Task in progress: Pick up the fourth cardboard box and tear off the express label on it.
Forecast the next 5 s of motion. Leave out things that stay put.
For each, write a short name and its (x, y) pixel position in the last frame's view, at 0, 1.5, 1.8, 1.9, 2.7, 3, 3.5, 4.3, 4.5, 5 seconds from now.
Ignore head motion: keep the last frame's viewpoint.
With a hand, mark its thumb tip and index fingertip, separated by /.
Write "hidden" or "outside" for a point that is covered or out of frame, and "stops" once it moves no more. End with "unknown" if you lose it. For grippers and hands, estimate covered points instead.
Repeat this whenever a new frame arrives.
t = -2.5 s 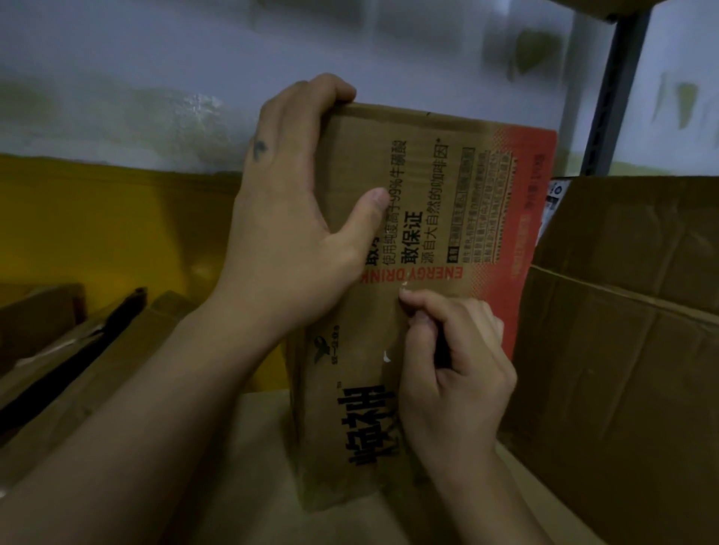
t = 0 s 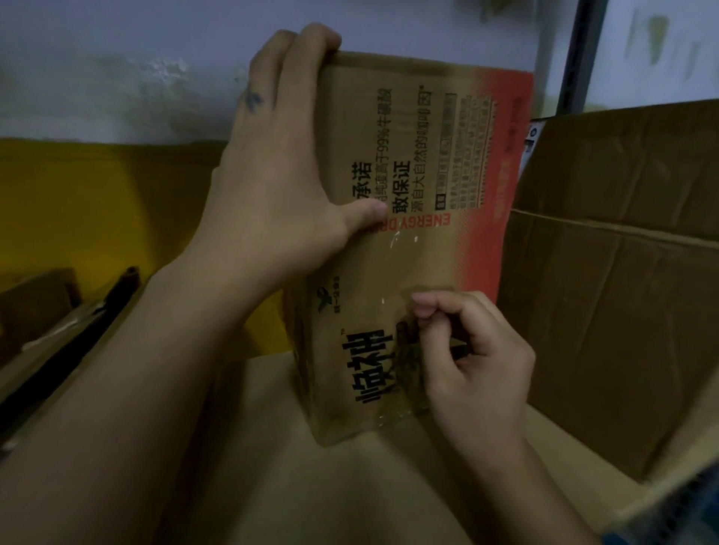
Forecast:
brown and red energy drink carton: hidden (392, 251) (394, 257) (394, 258) (458, 42) (581, 51) (499, 437) (611, 109) outside (474, 403)

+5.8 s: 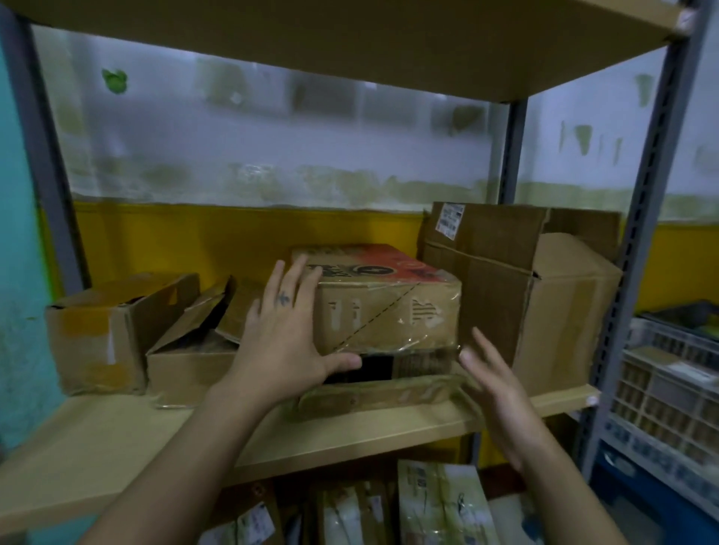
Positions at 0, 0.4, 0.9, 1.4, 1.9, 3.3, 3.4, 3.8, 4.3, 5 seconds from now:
brown and red energy drink carton: (376, 328) (375, 330) (373, 316) (376, 302) (369, 322) (320, 324) stops
plain cardboard box with white shipping label: (522, 301) (522, 301) (522, 301) (522, 301) (522, 301) (527, 299) (525, 301) (524, 299) (510, 300) (510, 290)
left hand: (367, 359)/(319, 259) (356, 356)/(337, 266) (344, 358)/(317, 279) (376, 357)/(302, 302) (382, 366)/(294, 322) (459, 338)/(459, 263) (489, 335)/(494, 262) (530, 317)/(483, 255) (517, 310)/(451, 270) (495, 249)/(465, 236)
right hand: (451, 352)/(467, 323) (420, 367)/(432, 350) (424, 352)/(432, 335) (422, 278)/(433, 239) (385, 292)/(396, 248) (560, 304)/(596, 269) (545, 300)/(583, 261) (548, 294)/(605, 264) (559, 287)/(551, 278) (578, 242)/(550, 233)

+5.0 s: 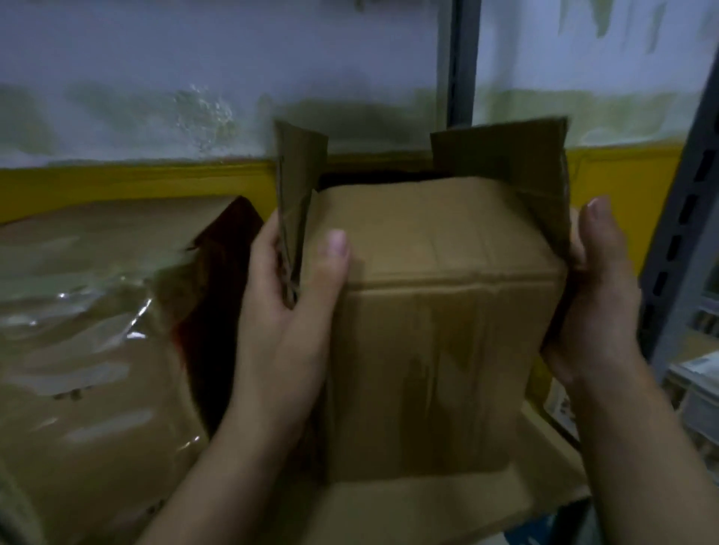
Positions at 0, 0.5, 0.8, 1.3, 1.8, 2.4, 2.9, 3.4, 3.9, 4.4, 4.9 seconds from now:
plain cardboard box with white shipping label: (425, 309) (420, 305) (417, 318) (419, 326) (416, 329) (428, 320) (402, 293) (480, 311) (437, 289) (437, 289) (424, 281)
left hand: (344, 240)/(316, 203) (308, 211)/(331, 183) (308, 234)/(325, 186) (299, 259)/(312, 166) (331, 255)/(353, 210) (377, 259)/(361, 224) (412, 388)/(266, 300) (463, 293)/(328, 71) (423, 210)/(379, 133) (478, 151)/(398, 130) (469, 154)/(423, 109)
right hand: (568, 202)/(507, 183) (491, 220)/(480, 156) (442, 149)/(437, 32) (374, 228)/(377, 235) (456, 183)/(407, 212) (470, 250)/(492, 195) (456, 400)/(526, 269) (504, 257)/(651, 106) (453, 246)/(530, 165) (460, 247)/(519, 209) (451, 258)/(503, 214)

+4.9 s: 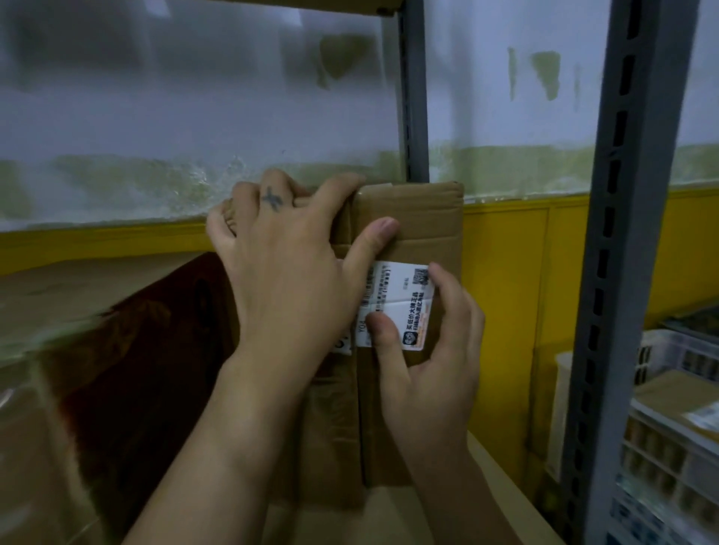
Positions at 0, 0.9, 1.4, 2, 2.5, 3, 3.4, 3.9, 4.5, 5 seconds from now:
left hand: (390, 210)/(351, 169) (389, 210)/(344, 195) (389, 210)/(345, 198) (383, 209)/(337, 197) (377, 207)/(331, 201) (384, 208)/(337, 191) (380, 213)/(341, 200) (378, 219)/(350, 199) (375, 223)/(347, 200) (371, 221)/(345, 194)
right hand: (384, 311)/(436, 265) (371, 309)/(415, 281) (388, 308)/(432, 263) (392, 310)/(429, 251) (402, 305)/(419, 260) (432, 274)/(435, 255) (433, 273)/(439, 281) (437, 254)/(442, 260) (435, 275)/(440, 267) (431, 261)/(427, 263)

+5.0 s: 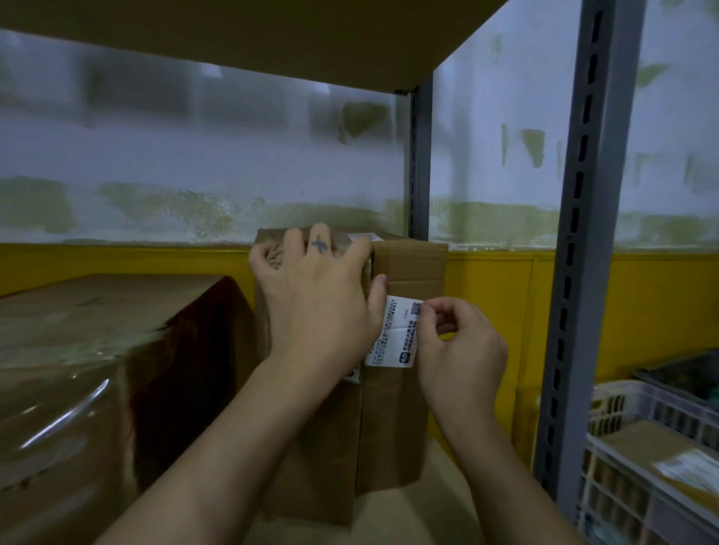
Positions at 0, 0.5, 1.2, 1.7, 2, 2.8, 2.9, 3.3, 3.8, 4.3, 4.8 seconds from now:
left hand: (381, 268)/(360, 243) (383, 271)/(360, 247) (377, 276)/(353, 246) (381, 281)/(356, 251) (378, 281)/(350, 251) (389, 279)/(363, 228) (388, 280)/(379, 218) (384, 276)/(372, 232) (383, 281)/(368, 236) (384, 283)/(369, 238) (378, 283)/(364, 240)
right hand: (428, 304)/(425, 305) (400, 334)/(432, 290) (386, 330)/(400, 329) (387, 339)/(424, 306) (388, 335)/(420, 310) (431, 311)/(430, 312) (432, 307)/(431, 311) (426, 299)/(426, 305) (426, 312)/(429, 319) (428, 312)/(435, 296) (421, 320)/(424, 329)

